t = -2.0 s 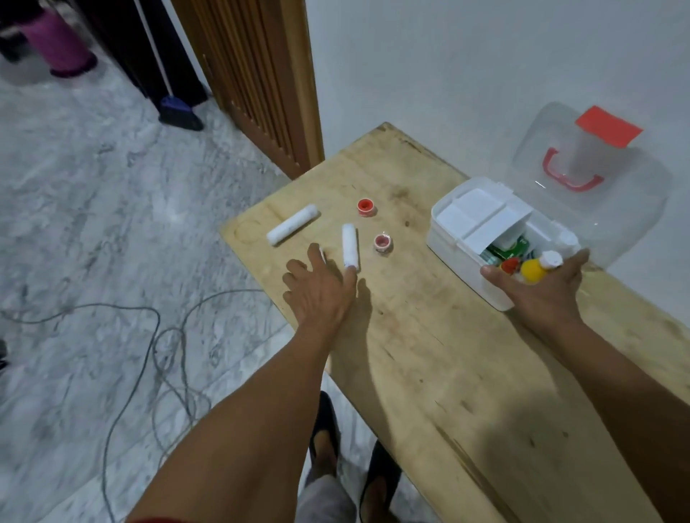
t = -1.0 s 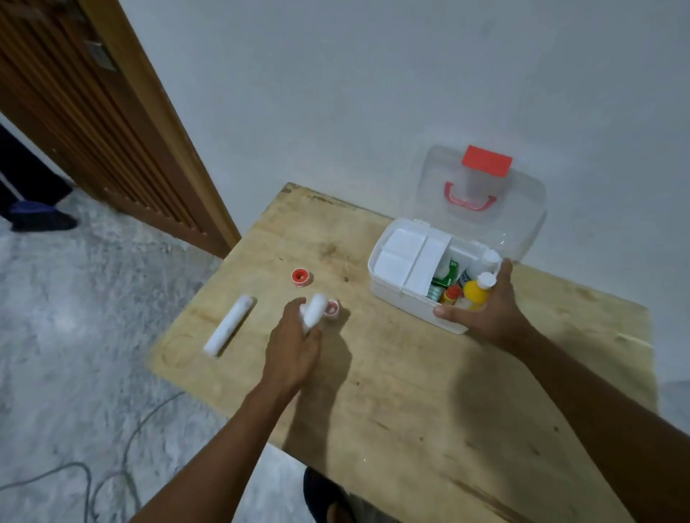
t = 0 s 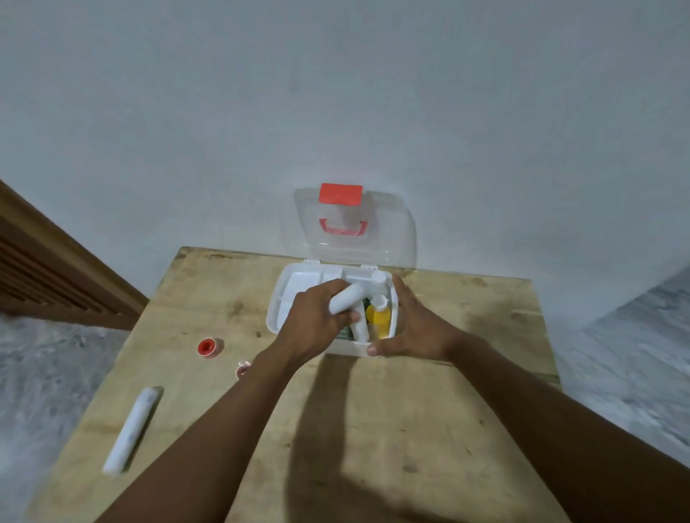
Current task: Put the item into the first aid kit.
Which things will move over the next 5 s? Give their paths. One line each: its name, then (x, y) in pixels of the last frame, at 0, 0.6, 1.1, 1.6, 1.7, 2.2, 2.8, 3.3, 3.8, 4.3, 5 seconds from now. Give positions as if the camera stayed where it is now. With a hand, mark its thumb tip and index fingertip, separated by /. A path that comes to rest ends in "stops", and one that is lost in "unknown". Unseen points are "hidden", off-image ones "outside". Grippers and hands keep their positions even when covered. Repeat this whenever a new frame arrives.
first aid kit with clear lid and red handle: (340, 280) (335, 278) (336, 280) (336, 280) (337, 281) (336, 279) (342, 285) (343, 286) (339, 289) (337, 288) (310, 276)
short white gauze roll: (347, 298) (364, 306) (347, 287) (359, 311) (360, 319) (368, 327) (348, 318) stops
short white gauze roll: (359, 322) (374, 322) stops
long white gauze roll: (130, 430) (130, 430) (130, 430) (130, 430) (130, 430) (130, 430) (130, 430) (138, 414) (146, 411) (264, 322) (282, 290)
left hand: (357, 312)/(357, 305) (371, 317)/(364, 307) (352, 294)/(350, 278) (359, 311)/(366, 291) (359, 316)/(370, 298) (355, 321)/(370, 316) (283, 349)/(293, 329) (138, 437)/(138, 393) (134, 429)/(146, 390) (265, 335)/(264, 287) (282, 302)/(286, 261)
right hand: (364, 351)/(376, 272) (367, 346)/(376, 268) (364, 349)/(374, 272) (370, 348)/(382, 270) (369, 350)/(378, 274) (373, 352)/(380, 275) (355, 352)/(385, 276) (358, 348)/(396, 274) (350, 358)/(385, 275) (354, 354)/(389, 270) (317, 342)/(356, 264)

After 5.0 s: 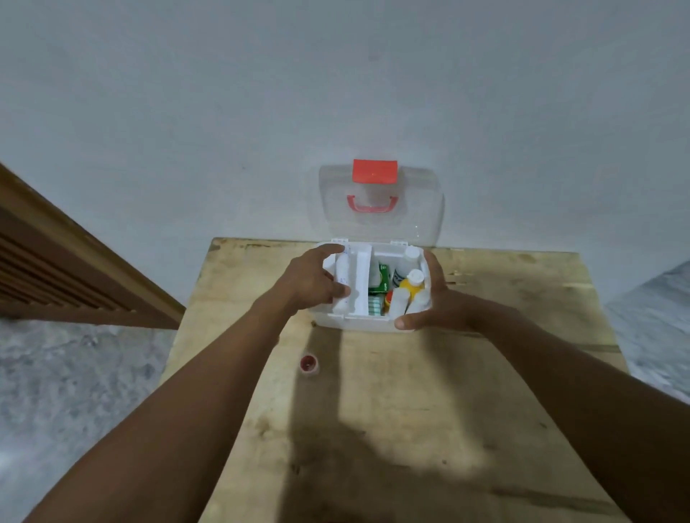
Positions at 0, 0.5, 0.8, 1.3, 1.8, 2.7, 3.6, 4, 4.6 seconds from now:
red tape roll: (264, 340) (264, 340) (264, 340) (264, 340) (264, 340) (271, 323) (334, 253) stops
white and red tape roll: (308, 364) (308, 364) (308, 364) (309, 362) (310, 359) hidden hidden (322, 281) (315, 291)
left hand: (348, 291)/(344, 247) (363, 298)/(354, 254) (367, 294)/(347, 249) (307, 349)/(297, 337) (314, 361)/(308, 359) (274, 332)/(265, 319) (325, 257)/(331, 251) (350, 283)/(317, 233) (353, 304)/(322, 267)

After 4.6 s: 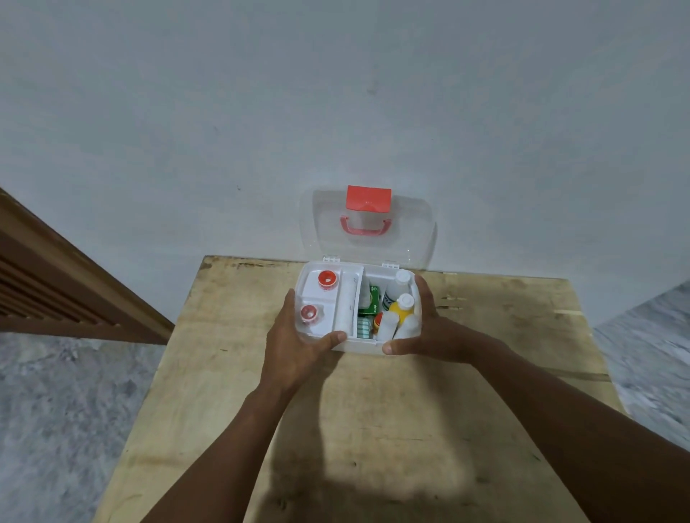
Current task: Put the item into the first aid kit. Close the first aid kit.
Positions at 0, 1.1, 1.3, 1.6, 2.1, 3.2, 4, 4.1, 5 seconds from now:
first aid kit with clear lid and red handle: (360, 284) (350, 287) (350, 284) (353, 283) (349, 296) (344, 310) (336, 316) (338, 317) (352, 319)
left hand: (347, 332)/(316, 293) (337, 348)/(312, 286) (338, 347)/(314, 282) (336, 344)/(313, 282) (335, 344)/(303, 292) (330, 342)/(297, 301) (306, 340)/(292, 287) (314, 351)/(298, 291) (343, 353)/(303, 298)
right hand: (385, 352)/(402, 274) (400, 314)/(438, 276) (408, 262)/(425, 226) (386, 231)/(394, 197) (376, 232)/(380, 224) (362, 356)/(367, 327) (357, 354)/(366, 323) (367, 349)/(389, 311) (356, 352)/(402, 313)

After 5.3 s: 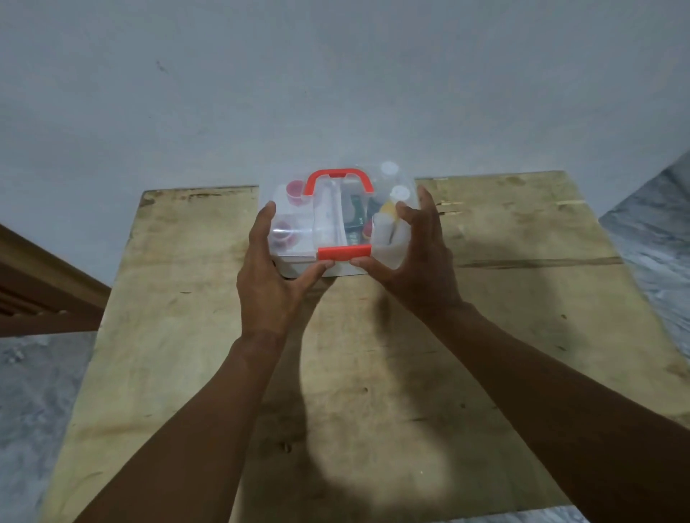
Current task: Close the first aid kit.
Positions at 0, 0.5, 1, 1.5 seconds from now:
first aid kit with clear lid and red handle: (339, 219) (337, 217) (335, 205) (326, 177)
left hand: (331, 256)/(269, 205) (332, 253)/(272, 206) (331, 250)/(271, 194) (320, 215)/(268, 169)
right hand: (353, 254)/(399, 200) (352, 251)/(400, 198) (345, 245)/(396, 176) (338, 207)/(386, 150)

